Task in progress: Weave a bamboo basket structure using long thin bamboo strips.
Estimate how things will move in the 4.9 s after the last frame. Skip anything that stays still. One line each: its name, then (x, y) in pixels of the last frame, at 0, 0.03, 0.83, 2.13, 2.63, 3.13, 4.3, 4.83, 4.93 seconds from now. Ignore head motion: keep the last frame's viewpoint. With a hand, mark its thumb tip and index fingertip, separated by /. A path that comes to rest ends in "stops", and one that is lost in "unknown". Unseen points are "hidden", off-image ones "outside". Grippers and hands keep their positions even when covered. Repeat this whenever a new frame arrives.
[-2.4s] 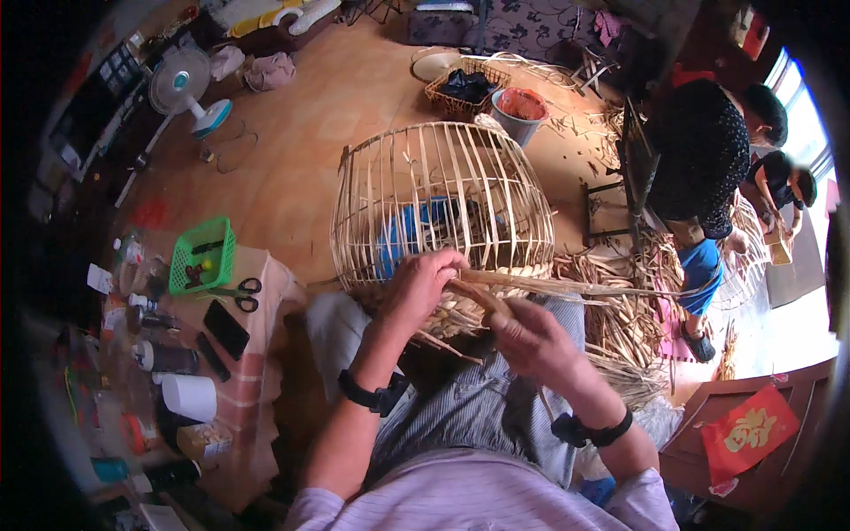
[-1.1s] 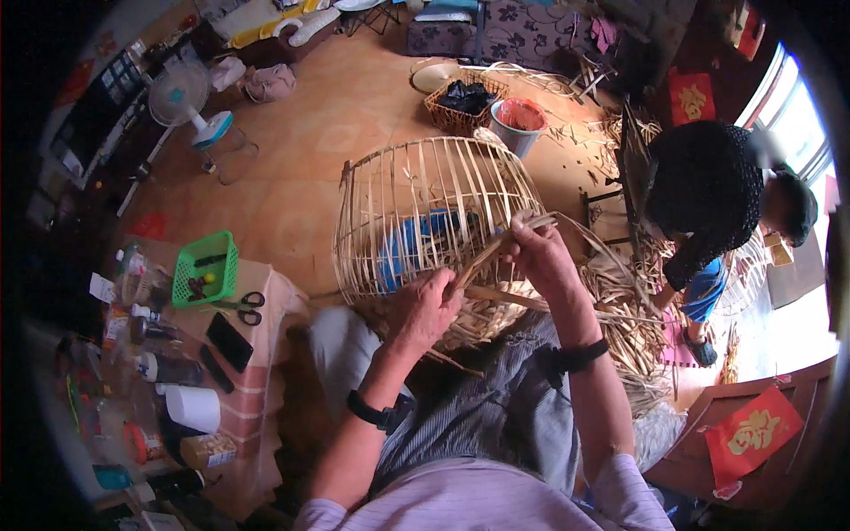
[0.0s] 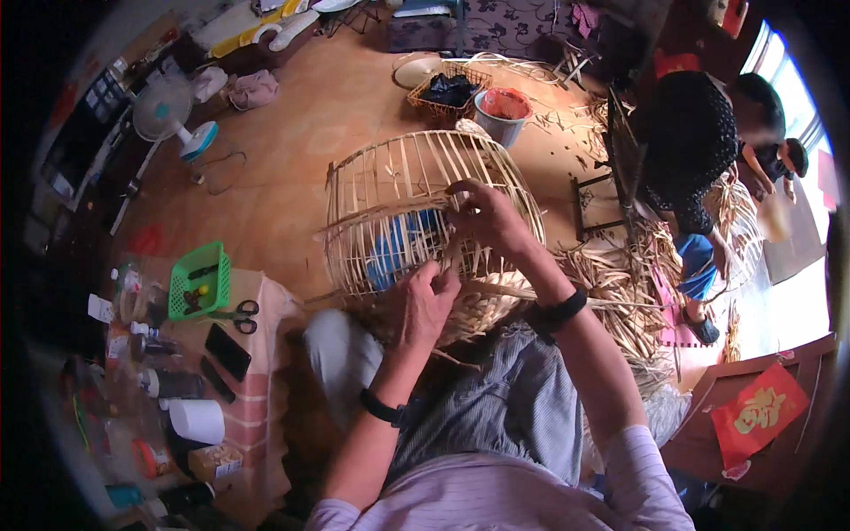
bunch of flat weaving strips: (449, 232) (451, 232) (479, 257) (502, 258) (511, 310) (519, 290) (521, 285) (515, 277) (509, 277)
left hand: (452, 272)/(439, 279) (452, 271)/(439, 280) (454, 268)/(436, 275) (452, 282)/(451, 265) (454, 282)/(459, 273) (449, 287)/(467, 270) (427, 299)/(425, 283) (450, 284)/(470, 268) (453, 282)/(467, 269)
right hand: (448, 214)/(452, 202) (452, 216)/(456, 200) (507, 273)/(511, 271) (544, 201)/(538, 221) (539, 295)/(539, 318) (593, 272)/(572, 284) (581, 257)/(571, 274) (567, 238)/(559, 257) (553, 234)/(548, 255)

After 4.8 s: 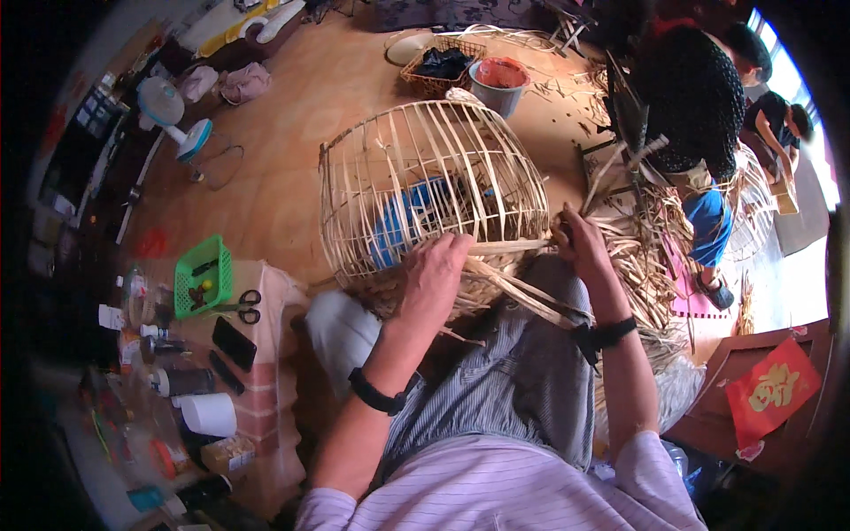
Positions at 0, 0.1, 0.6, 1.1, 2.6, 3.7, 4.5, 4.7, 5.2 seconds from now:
bamboo basket frame: (433, 206) (433, 206) (435, 204) (429, 207) (418, 216) (409, 217) (412, 218) (414, 216) (419, 216)
bunch of flat weaving strips: (515, 247) (510, 248) (507, 249) (466, 265) (439, 277) stops
bunch of flat weaving strips: (521, 292) (521, 292) (521, 292) (521, 292) (437, 237) (381, 224) (396, 223) (402, 225) (423, 281)
left hand: (447, 259)/(466, 240) (450, 256)/(464, 241) (464, 247)/(463, 242) (405, 272)/(406, 269) (426, 274)/(421, 258) (418, 259)/(413, 268) (418, 259)/(418, 265) (417, 253)/(415, 260) (422, 254)/(416, 253)
right hand: (568, 204)/(562, 224) (554, 200)/(550, 223) (536, 204)/(537, 222) (506, 208)/(507, 233) (576, 181)/(534, 206) (408, 199)/(415, 198) (437, 201)/(443, 184) (464, 215)/(466, 206) (472, 298)/(480, 294)

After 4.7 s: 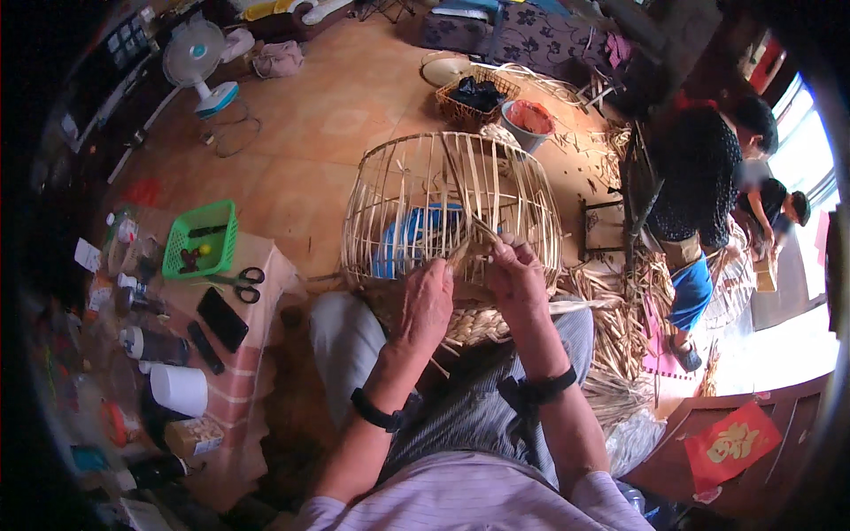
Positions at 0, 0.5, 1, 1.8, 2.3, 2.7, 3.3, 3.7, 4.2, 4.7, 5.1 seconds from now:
bunch of flat weaving strips: (494, 294) (494, 294) (494, 294) (494, 294) (497, 319) (522, 319) (493, 249) (476, 237) (470, 248) (475, 250) (481, 249)
bunch of flat weaving strips: (471, 239) (481, 295) (499, 269) (505, 301) (541, 304) (538, 302) (512, 303) stops
left hand: (447, 269)/(442, 275) (453, 271)/(445, 268) (442, 280)/(445, 267) (440, 290)/(461, 275) (447, 276)/(460, 271) (456, 302)/(463, 278) (462, 283)/(453, 274) (458, 274)/(453, 280) (455, 275)/(448, 271) (459, 274)/(449, 277) (457, 273)/(443, 263)
right hand: (499, 243)/(501, 236) (495, 320)/(501, 318) (538, 225)/(528, 249) (569, 313)/(550, 328) (514, 358)/(525, 333) (576, 343)/(553, 359) (495, 223)/(492, 232) (475, 196)/(474, 205) (454, 207)/(467, 209) (461, 202)/(469, 206) (471, 214)/(477, 204)

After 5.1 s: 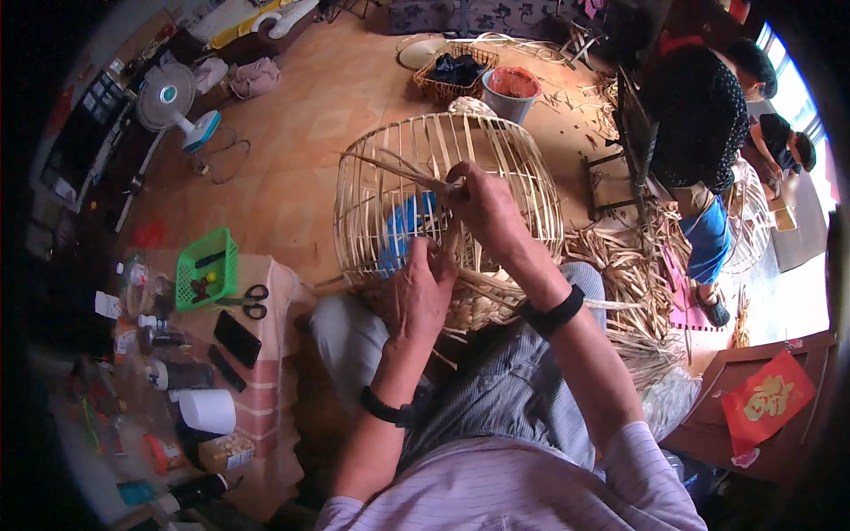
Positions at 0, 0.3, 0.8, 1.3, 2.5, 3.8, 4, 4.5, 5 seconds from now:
bunch of flat weaving strips: (452, 232) (462, 222) (477, 233) (480, 283) (503, 292) (525, 278) (576, 278) stops
bunch of flat weaving strips: (494, 288) (494, 288) (494, 288) (494, 288) (494, 288) (536, 246) (499, 237) (474, 218) (471, 221)
left hand: (447, 257)/(432, 250) (447, 251)/(429, 251) (450, 256)/(439, 242) (449, 270)/(445, 256) (436, 276)/(444, 253) (464, 277)/(462, 259) (459, 272)/(459, 252) (456, 293)/(458, 259) (459, 282)/(457, 259)
right hand: (450, 195)/(455, 184) (490, 196)/(492, 195) (513, 224)/(509, 225) (501, 297)/(502, 296) (560, 274)/(545, 298) (531, 290)/(525, 291) (477, 266)/(479, 253) (459, 242)/(466, 235) (467, 246)/(459, 235)

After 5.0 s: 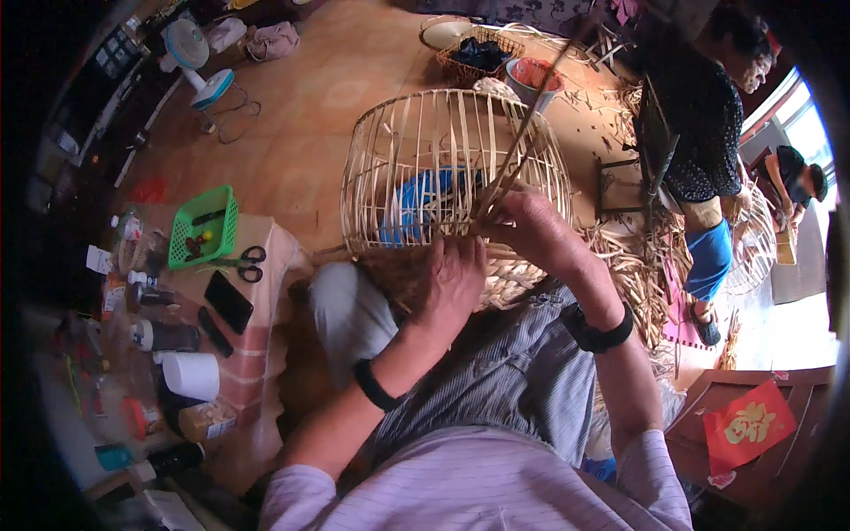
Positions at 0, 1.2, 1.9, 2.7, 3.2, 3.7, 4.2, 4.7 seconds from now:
bamboo basket frame: (456, 196) (473, 191) (474, 192) (475, 193) (472, 191) (472, 189) (481, 188) (466, 190)
bunch of flat weaving strips: (494, 199) (451, 217) (452, 226) (447, 228) (442, 224) (439, 239) (463, 249) (435, 229)
left hand: (467, 263)/(468, 239) (459, 227)/(448, 222) (474, 234)/(468, 227) (475, 230)/(468, 224) (475, 233)/(469, 231) stops
right hand: (483, 226)/(476, 214) (470, 245)/(485, 224) (481, 225)/(486, 200) (496, 222)/(496, 211) (488, 249)/(493, 226) (490, 254)/(493, 230) (486, 253)/(490, 230) (494, 258)/(495, 230)

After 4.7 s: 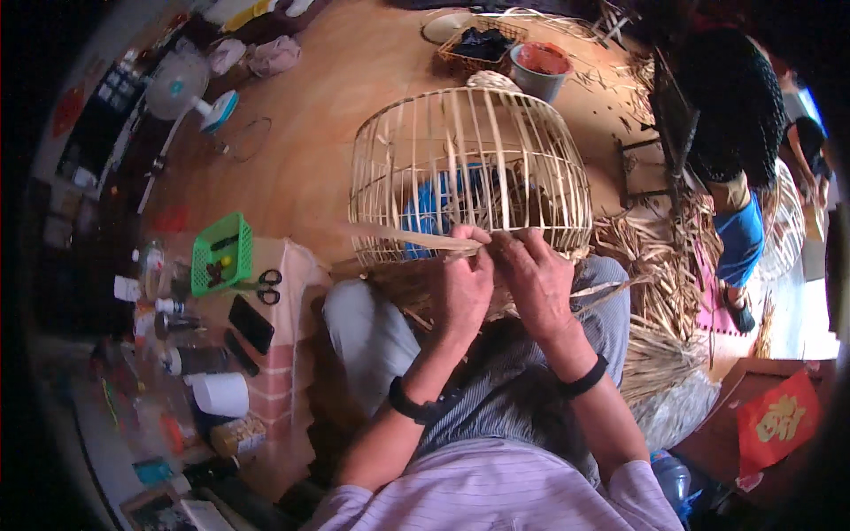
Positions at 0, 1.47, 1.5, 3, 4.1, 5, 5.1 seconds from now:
bunch of flat weaving strips: (595, 289) (595, 289) (595, 289) (595, 289) (535, 305) (566, 236) (563, 230)
bunch of flat weaving strips: (438, 243) (459, 234) (456, 232) (542, 254) (550, 265) (535, 265) (535, 265)
left hand: (482, 246)/(480, 237) (482, 232)/(467, 234) (481, 231)/(466, 233) (476, 260)/(486, 237) (469, 255)/(497, 234) (500, 267)/(499, 251) (499, 263)/(495, 249)
right hand: (505, 266)/(502, 237) (532, 277)/(531, 285) (537, 277)/(535, 284) (588, 259)/(571, 285) (596, 312)/(602, 291) (677, 254)/(646, 246) (571, 266)/(562, 244)

